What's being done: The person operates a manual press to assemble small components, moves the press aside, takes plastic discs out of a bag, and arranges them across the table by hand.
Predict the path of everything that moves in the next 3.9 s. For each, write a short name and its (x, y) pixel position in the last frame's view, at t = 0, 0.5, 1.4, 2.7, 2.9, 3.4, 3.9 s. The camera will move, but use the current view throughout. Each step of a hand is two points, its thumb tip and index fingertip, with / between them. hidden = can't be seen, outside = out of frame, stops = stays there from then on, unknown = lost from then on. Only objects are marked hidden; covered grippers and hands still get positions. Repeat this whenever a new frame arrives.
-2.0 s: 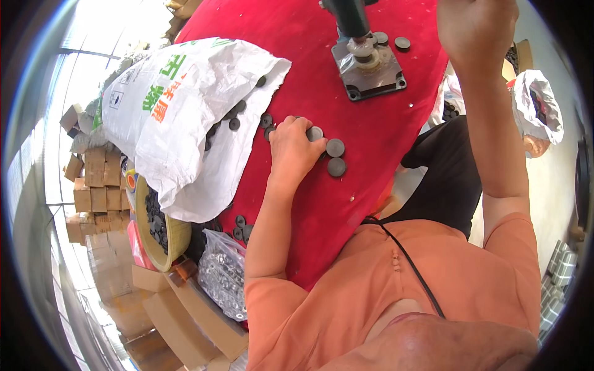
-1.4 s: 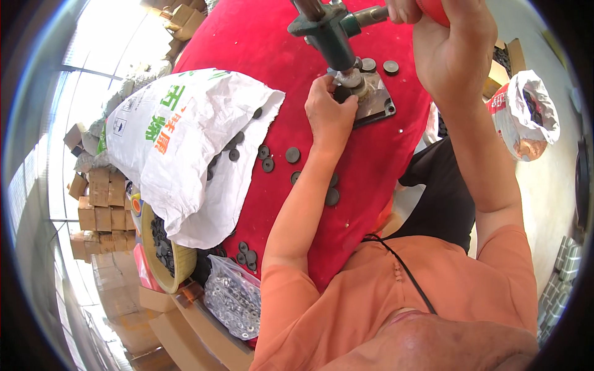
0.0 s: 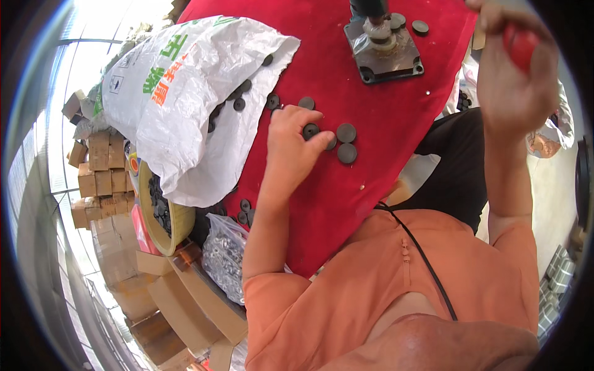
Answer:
press lever with red knob: (522, 46) hidden hidden hidden hidden outside outside
dark plastic disc: (346, 133) (346, 102) (375, 42) (381, 33) stops
dark plastic disc: (347, 153) (347, 153) (347, 153) (341, 146) (359, 79) (369, 46) (378, 31)
dark plastic disc: (311, 132) hidden hidden (347, 138) stops
left hand: (325, 134)/(316, 115) (354, 106)/(339, 98) (393, 48)/(370, 42) (355, 149)/(336, 139) (373, 85)/(352, 71) (381, 55)/(352, 31) (390, 45)/(359, 18)

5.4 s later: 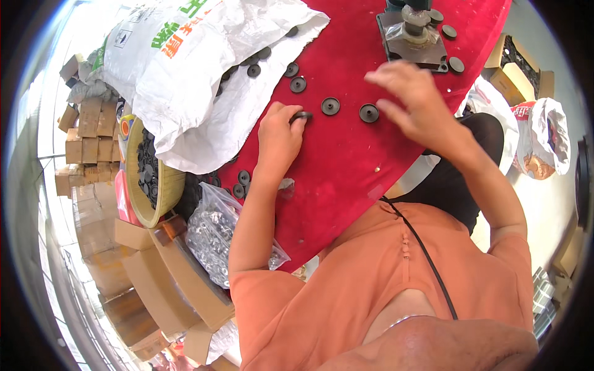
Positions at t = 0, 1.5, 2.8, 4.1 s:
dark plastic disc: (301, 117) (324, 129) stops
bunch of assembled discs: (440, 25) (432, 28) (469, 64) (482, 53)
plain white sack: (487, 107) (487, 107) (487, 107) (446, 123)
left hand: (302, 117)/(298, 108) (441, 76)/(420, 29) (467, 98)/(452, 54) (450, 80)/(439, 36)
right hand: (381, 100)/(373, 80) (420, 12)/(413, 4) (440, 44)/(436, 37) (405, 128)/(402, 124)

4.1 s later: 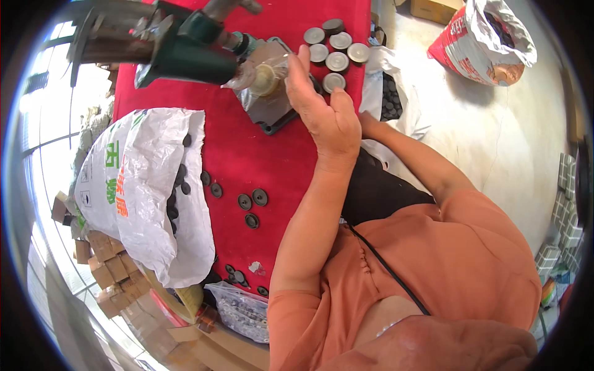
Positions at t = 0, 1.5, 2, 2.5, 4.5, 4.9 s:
dark plastic disc: (260, 197) (260, 197) (260, 197) (275, 194) (241, 207) (241, 207)
plain white sack: (388, 97) (398, 90) (369, 158) stops
dark plastic disc: (239, 276) (239, 276) (239, 276) (239, 276) (242, 264) (240, 247)
left hand: (336, 93)/(290, 56) (408, 201)/(400, 187) (311, 257)/(289, 242) (305, 277)/(281, 270) (289, 283)/(270, 283) (278, 262)/(241, 270)
right hand: (350, 130)/(346, 126) (425, 54)/(424, 45) (344, 122)/(326, 118) (290, 184)/(272, 181) (251, 259)/(246, 257) (245, 237)/(240, 237)

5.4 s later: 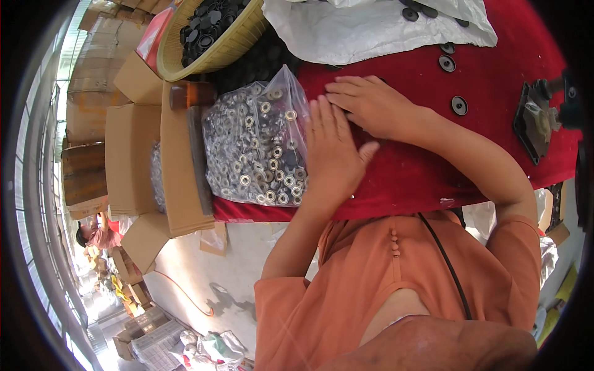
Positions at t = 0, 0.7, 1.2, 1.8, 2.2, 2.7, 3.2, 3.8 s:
dark plastic disc: (459, 106) (459, 106) (459, 106) (459, 106) (462, 147) stops
small bunch of dark discs: (339, 107) (429, 115) stops
left hand: (375, 142)/(334, 102) (395, 149)/(378, 105) (373, 147)/(377, 139) (289, 250)/(295, 234) (397, 184)/(406, 163) (414, 160)/(417, 134) (418, 158)/(426, 130) (428, 150)/(426, 105)
right hand: (350, 115)/(331, 95) (480, 122)/(475, 97) (476, 134)/(474, 113) (478, 138)/(478, 118) (463, 154)/(465, 140) (453, 131)/(454, 123) (464, 103)/(467, 97) (463, 121)/(463, 109)

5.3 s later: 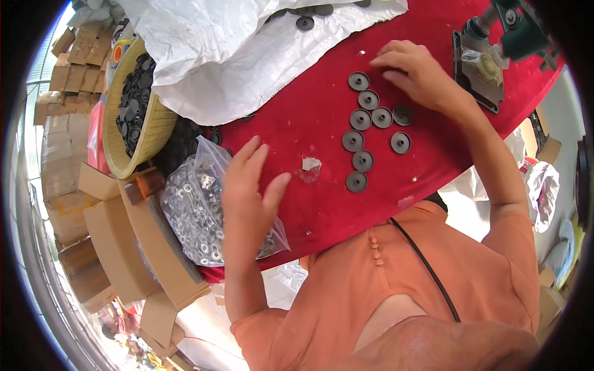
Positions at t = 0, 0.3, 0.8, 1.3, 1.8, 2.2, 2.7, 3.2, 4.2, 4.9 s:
heap of black plastic discs: hidden hidden hidden (328, 9) (302, 27) (307, 39) (307, 46) stops
dark plastic disc: hidden hidden hidden hidden hidden hidden (387, 45) (390, 55) (387, 61) (412, 59)
dark plastic disc: hidden hidden hidden hidden hidden hidden (307, 115) (323, 112) (321, 117) (321, 117)
left hand: (289, 179)/(272, 142) (372, 200)/(371, 153) (270, 41)/(252, 25) (238, 19)/(219, 11) (295, 17)/(276, 6) (304, 82)/(285, 49) (319, 152)/(306, 109) (327, 156)/(324, 129) (330, 160)/(326, 133) (330, 161)/(325, 133)
right hand: (392, 76)/(380, 66) (386, 97)/(375, 88) (314, 19)/(294, 10) outside (303, 14)/(300, 0) (367, 45)/(351, 29) (388, 57)/(384, 44) (396, 55)/(391, 50) (394, 72)/(390, 65) (439, 40)/(438, 32)

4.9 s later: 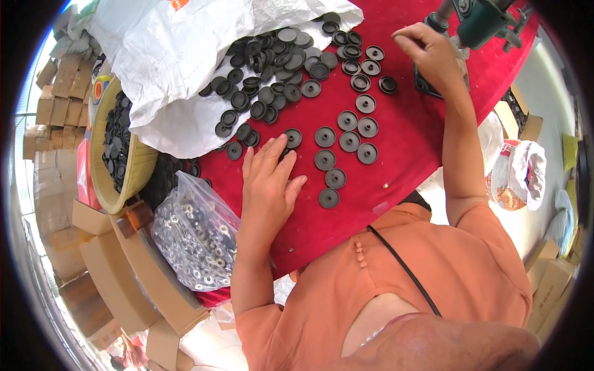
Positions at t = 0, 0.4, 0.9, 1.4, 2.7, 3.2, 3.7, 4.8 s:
dark plastic disc: (370, 68) (372, 67) (370, 80) (376, 102) hidden hidden hidden hidden
dark plastic disc: (285, 153) (285, 153) (285, 153) (285, 153) (264, 174) (263, 172) hidden (253, 185)
left hand: (301, 180)/(293, 154) (298, 180)/(290, 154) (298, 178)/(288, 153) (299, 179)/(289, 155) (265, 178)/(256, 158) (264, 173)/(256, 159) (254, 163)/(247, 151) (253, 186)/(246, 172)
right hand: (395, 43)/(394, 36) (379, 58)/(377, 49) (371, 75)/(370, 66) (386, 114)/(381, 106) (337, 142)/(329, 131) (294, 139)/(289, 132) (285, 139)/(287, 131) (286, 151)/(280, 146)

